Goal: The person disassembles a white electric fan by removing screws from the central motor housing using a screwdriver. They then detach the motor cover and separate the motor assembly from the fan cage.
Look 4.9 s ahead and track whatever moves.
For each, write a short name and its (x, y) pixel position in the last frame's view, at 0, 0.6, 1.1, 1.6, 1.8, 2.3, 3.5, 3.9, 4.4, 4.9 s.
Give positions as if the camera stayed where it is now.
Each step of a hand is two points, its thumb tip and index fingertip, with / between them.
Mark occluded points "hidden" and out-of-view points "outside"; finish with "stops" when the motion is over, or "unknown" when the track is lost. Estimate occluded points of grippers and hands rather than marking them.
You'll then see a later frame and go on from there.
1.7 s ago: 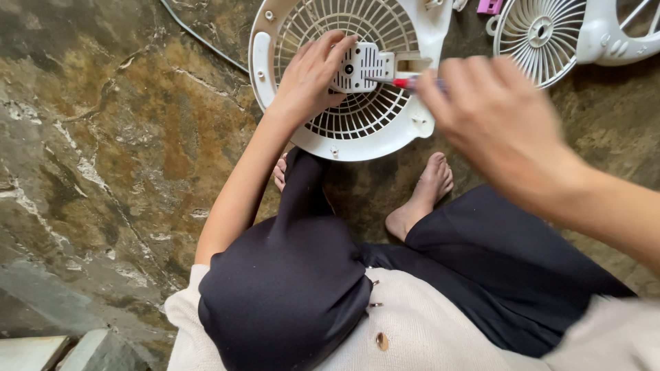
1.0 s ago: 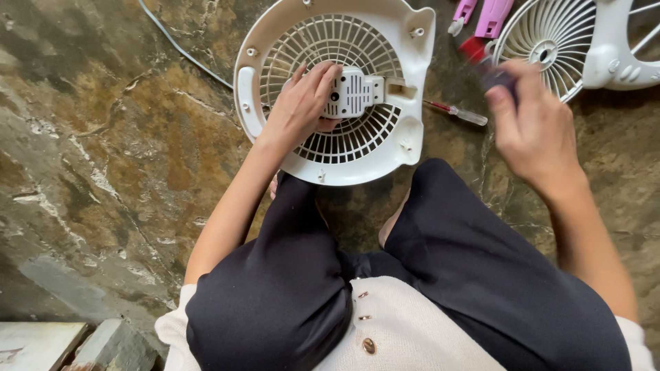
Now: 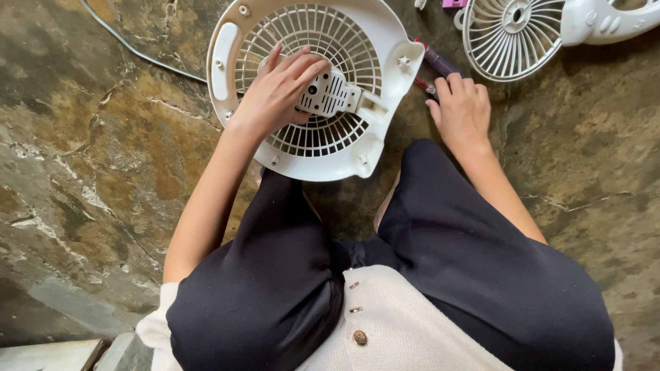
white fan cage with motor and cord: (311, 80) (309, 86) (312, 88) (315, 85) (322, 87) (325, 82) (302, 62) (295, 60) (299, 37) (296, 51)
small clear-handled screwdriver with red shaft: (429, 90) (409, 90) (344, 101) (329, 101) (326, 106) (336, 121) hidden hidden hidden hidden
left hand: (301, 122)/(325, 60) (320, 124)/(327, 60) (315, 121)/(327, 61) (315, 119)/(328, 61) (318, 120)/(331, 63) (332, 124)/(329, 51) (367, 70)/(364, 65) (363, 77)/(364, 64) (353, 36)/(349, 30) (370, 65)/(359, 51)
right hand: (430, 104)/(440, 88) (434, 104)/(434, 87) (376, 106)/(390, 102) (378, 107)/(379, 104) (372, 110)/(378, 107) (376, 102)/(374, 98) (381, 63)/(370, 78) (348, 90)/(348, 90) (338, 81)/(335, 66) (346, 47)/(355, 60)

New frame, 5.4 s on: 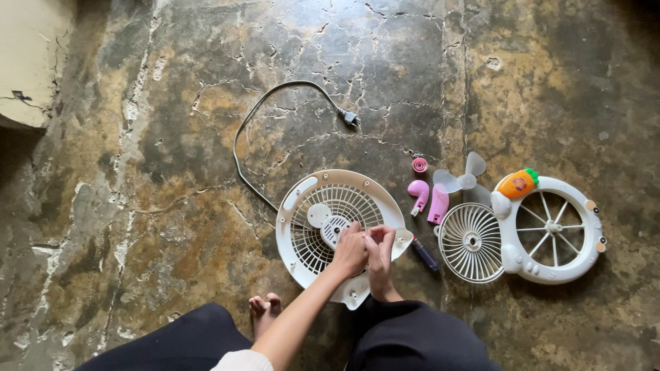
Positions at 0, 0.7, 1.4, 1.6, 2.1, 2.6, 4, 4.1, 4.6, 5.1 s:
white fan cage with motor and cord: (340, 235) (340, 238) (339, 241) (340, 234) (333, 236) (342, 231) (344, 243) (344, 240) (345, 223) (341, 221)
left hand: (371, 244)/(370, 244) (367, 255)/(369, 241) (365, 255)/(371, 241) (367, 252)/(372, 240) (358, 264)/(362, 249) (360, 259)/(355, 254) (338, 269)/(357, 239) (339, 267)/(357, 237) (344, 251)/(357, 217) (346, 249)/(358, 211)
right hand: (370, 237)/(371, 233) (348, 251)/(346, 247) (346, 251)/(348, 252) (352, 243)/(354, 239) (346, 249)/(346, 250) (350, 252)/(367, 259) (377, 267)/(371, 258) (379, 264)/(372, 251) (380, 237)/(383, 235) (359, 239)/(358, 230)

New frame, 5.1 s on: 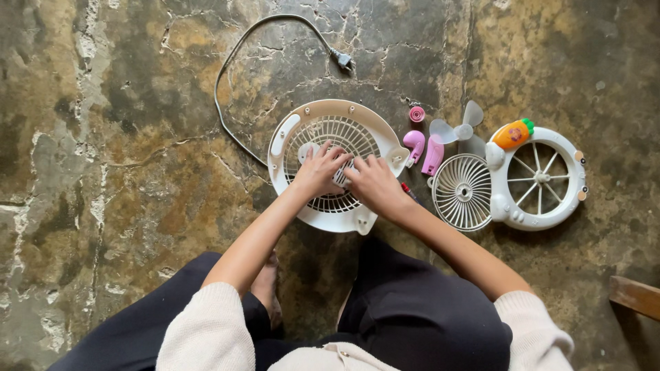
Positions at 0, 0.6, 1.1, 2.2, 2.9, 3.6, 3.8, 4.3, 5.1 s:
white fan cage with motor and cord: (333, 165) (337, 149) (328, 148) (330, 144) (336, 156) (341, 175) (339, 178) (340, 169) (327, 133)
purple-handled screwdriver with red collar: (407, 191) (407, 191) (407, 191) (407, 191) (407, 191) (415, 205) (434, 206) (419, 155) (359, 135)
small clear-handled screwdriver with red shaft: hidden (363, 165) (351, 152) (388, 140) (401, 209) (401, 220) stops
left hand: (338, 194)/(351, 155) (351, 193)/(356, 154) (352, 197)/(348, 186) (335, 208)/(344, 172) (336, 202)/(345, 162) (339, 201)/(347, 166) (336, 202)/(347, 168) (341, 204)/(346, 170) (344, 210)/(345, 177)
right hand: (355, 184)/(354, 175) (361, 166)/(360, 172) (346, 175)/(356, 175) (401, 180)/(407, 179) (400, 233)/(404, 220) (411, 224)/(421, 213) (426, 217)/(435, 212) (463, 154)/(443, 177) (393, 162)/(391, 191)

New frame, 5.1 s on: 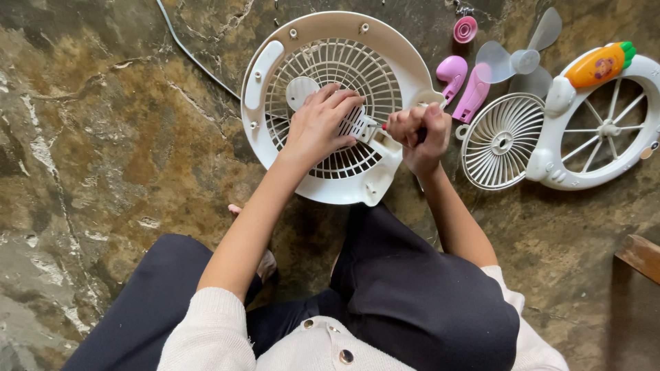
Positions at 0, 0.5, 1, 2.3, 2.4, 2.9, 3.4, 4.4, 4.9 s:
white fan cage with motor and cord: (338, 107) (334, 92) (324, 107) (341, 225) stops
purple-handled screwdriver with red collar: (397, 129) (396, 128) (378, 134) (405, 158) (398, 155) (405, 139) (393, 129) (404, 144) (387, 143)
left hand: (353, 145)/(360, 100) (353, 146)/(360, 99) (369, 157)/(374, 105) (401, 144)/(409, 113) (401, 127)/(407, 106) (405, 103)/(414, 90) (388, 101)/(389, 97) (399, 108)/(409, 95) (390, 120)/(408, 91)
right hand: (437, 106)/(420, 144) (404, 122)/(406, 152) (385, 130)/(398, 154) (388, 139)/(410, 146) (372, 142)/(401, 145) (400, 99)/(390, 126) (370, 114)/(374, 127) (389, 117)/(388, 111) (362, 123)/(360, 110)

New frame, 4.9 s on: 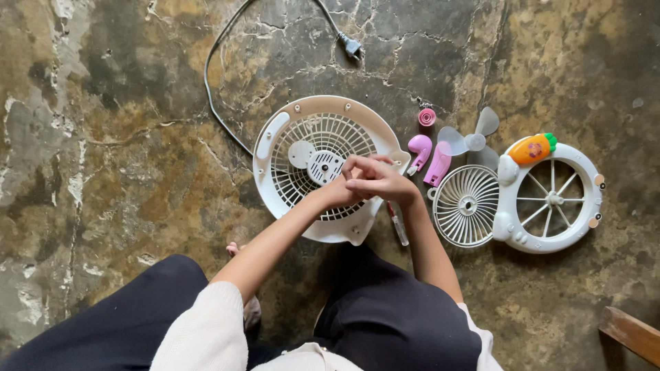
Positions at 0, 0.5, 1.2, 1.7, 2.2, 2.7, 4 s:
purple-handled screwdriver with red collar: (369, 178) (388, 166) (383, 181) (389, 166) (377, 169) (380, 177) (375, 172)
left hand: (375, 184)/(386, 162) (388, 176)/(387, 152) (388, 178)/(385, 154) (389, 174)/(392, 155) (380, 188)/(390, 171) (386, 196)/(394, 173) (378, 188)/(387, 165)
right hand: (352, 178)/(351, 171) (381, 159)/(382, 154) (380, 167)/(391, 166) (370, 157)/(380, 151) (362, 169)/(364, 159) (373, 172)/(378, 164) (367, 164)/(371, 157)

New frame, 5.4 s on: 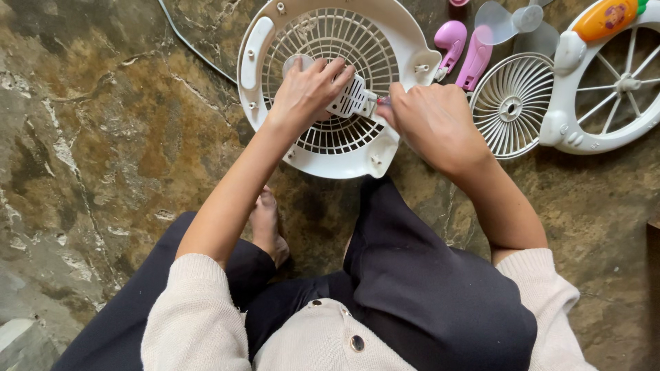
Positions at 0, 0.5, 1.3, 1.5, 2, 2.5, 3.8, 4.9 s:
purple-handled screwdriver with red collar: (386, 102) (407, 100) (412, 116) (412, 113) (405, 118) (393, 116) (399, 116) (387, 96)
left hand: (323, 104)/(351, 61) (327, 117)/(353, 66) (322, 124)/(351, 74) (326, 123)/(350, 75) (331, 126)/(357, 73) (337, 124)/(357, 76) (406, 117)/(410, 106) (390, 111)/(407, 100)
right hand: (387, 108)/(408, 104) (399, 108)/(417, 92) (410, 122)/(427, 111) (411, 119)/(428, 108) (403, 125)/(420, 113) (388, 126)/(402, 111) (395, 112)/(388, 130) (377, 87)/(382, 112)

